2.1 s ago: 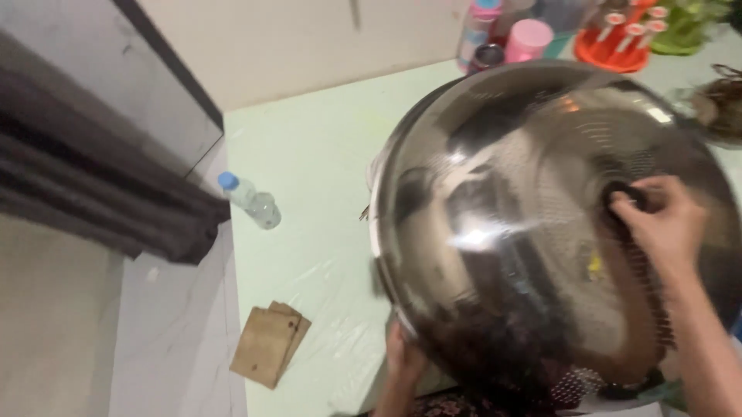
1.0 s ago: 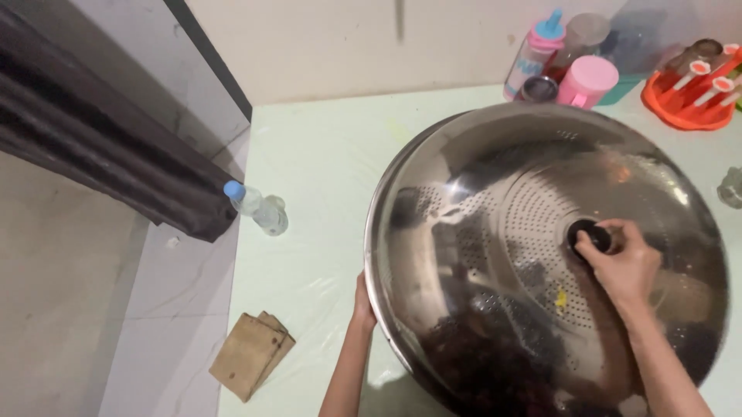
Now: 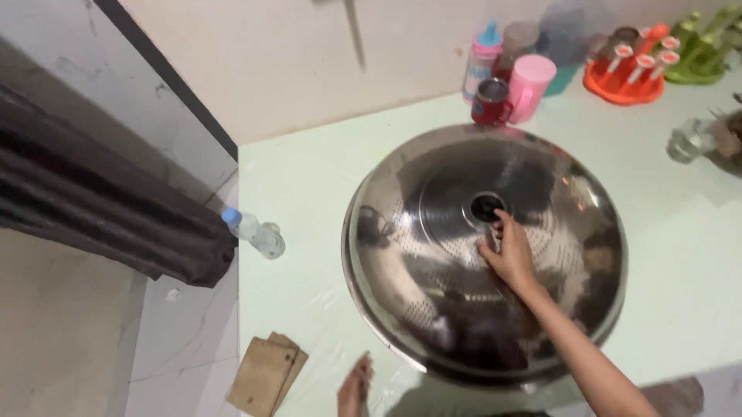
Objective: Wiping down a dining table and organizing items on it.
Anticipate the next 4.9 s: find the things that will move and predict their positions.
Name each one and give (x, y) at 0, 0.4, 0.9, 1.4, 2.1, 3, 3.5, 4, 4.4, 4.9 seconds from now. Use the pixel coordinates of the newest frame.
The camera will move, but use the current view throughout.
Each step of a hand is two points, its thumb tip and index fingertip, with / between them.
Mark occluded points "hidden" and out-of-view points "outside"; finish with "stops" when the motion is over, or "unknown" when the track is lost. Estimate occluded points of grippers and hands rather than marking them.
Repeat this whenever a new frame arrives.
tan wiping cloth: (267, 374) (267, 374) (288, 374) outside outside outside outside outside outside outside
left hand: (355, 363)/(365, 351) (274, 377)/(252, 355) (292, 378)/(257, 350) outside/(307, 407) outside outside outside outside (732, 347)/(720, 333) outside
right hand: (479, 242)/(496, 215) (473, 380)/(492, 354) outside outside outside outside outside outside outside outside

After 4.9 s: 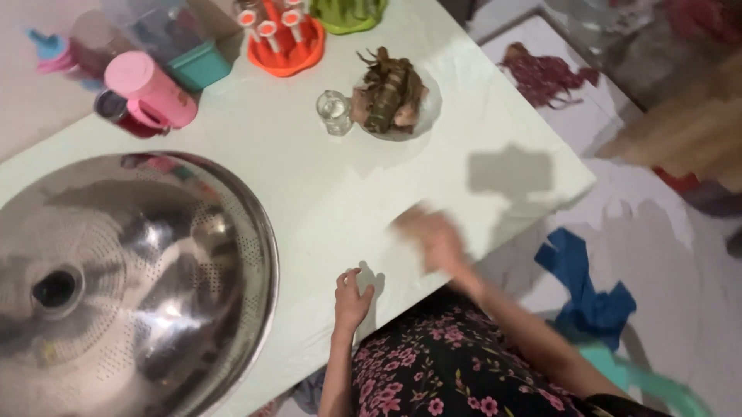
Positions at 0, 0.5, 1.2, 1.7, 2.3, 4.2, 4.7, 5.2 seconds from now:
tan wiping cloth: (415, 226) (528, 166) (534, 99) (390, 315) (285, 376) outside outside outside
left hand: (372, 286)/(359, 268) (400, 279)/(375, 266) (413, 302)/(372, 306) (386, 365)/(350, 388) outside outside outside unknown
right hand: (423, 243)/(410, 234) (523, 176)/(522, 153) (529, 116)/(514, 92) (402, 305)/(374, 295) (293, 382)/(262, 369) outside outside outside

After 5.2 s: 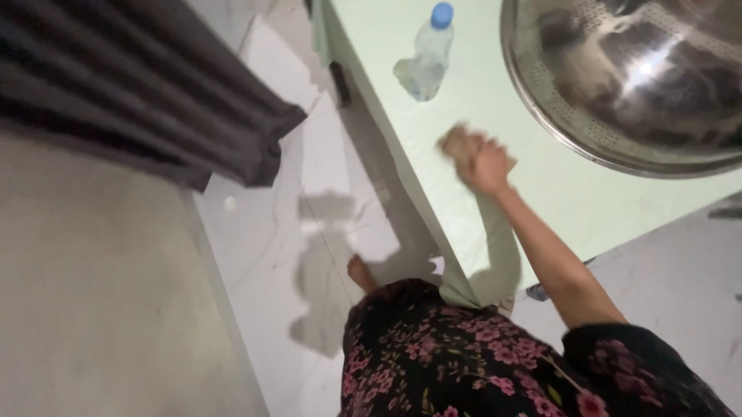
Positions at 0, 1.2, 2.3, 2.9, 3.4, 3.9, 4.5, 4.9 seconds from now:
tan wiping cloth: (464, 147) (486, 16) (425, 326) (382, 416) outside outside outside outside
clear water bottle with blue cap: (430, 54) (358, 85) (308, 149) (407, 279) outside (727, 370) outside outside
right hand: (463, 169)/(464, 141) (477, 33)/(496, 8) (418, 300)/(444, 303) outside outside outside outside outside

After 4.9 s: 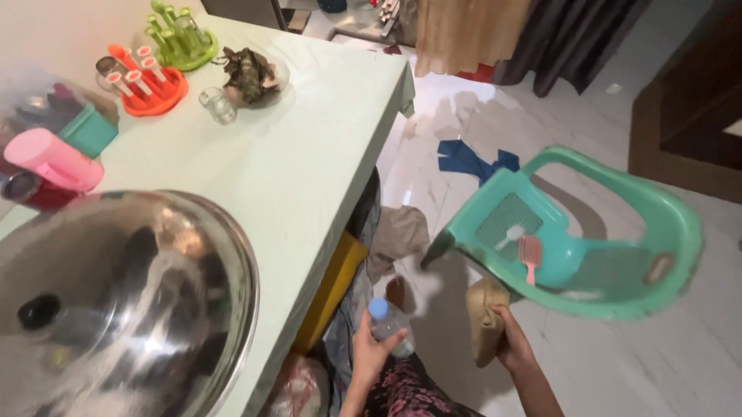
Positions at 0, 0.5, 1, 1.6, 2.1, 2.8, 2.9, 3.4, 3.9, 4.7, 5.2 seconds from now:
tan wiping cloth: (486, 319) (435, 167) (411, 59) outside outside outside outside outside outside outside outside
clear water bottle with blue cap: (391, 328) (356, 111) (380, 36) outside outside outside outside outside outside stops
left hand: (406, 332)/(381, 308) (374, 111)/(350, 101) (392, 33)/(372, 29) outside outside outside outside outside outside outside outside
right hand: (498, 307)/(488, 308) (443, 154)/(432, 159) (414, 47)/(409, 54) outside outside outside outside outside outside outside outside

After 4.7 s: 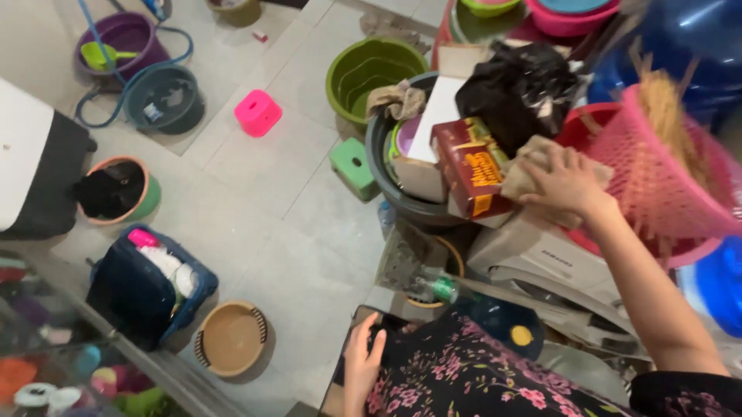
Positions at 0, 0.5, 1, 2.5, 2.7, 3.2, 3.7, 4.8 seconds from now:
tan wiping cloth: (550, 176) (499, 160) hidden hidden hidden hidden hidden hidden
left hand: (381, 334)/(373, 317) (300, 279)/(297, 266) (225, 184)/(229, 174) outside outside outside outside outside
right hand: (524, 200)/(521, 162) (474, 169)/(494, 126) (289, 156)/(293, 129) outside outside outside outside outside

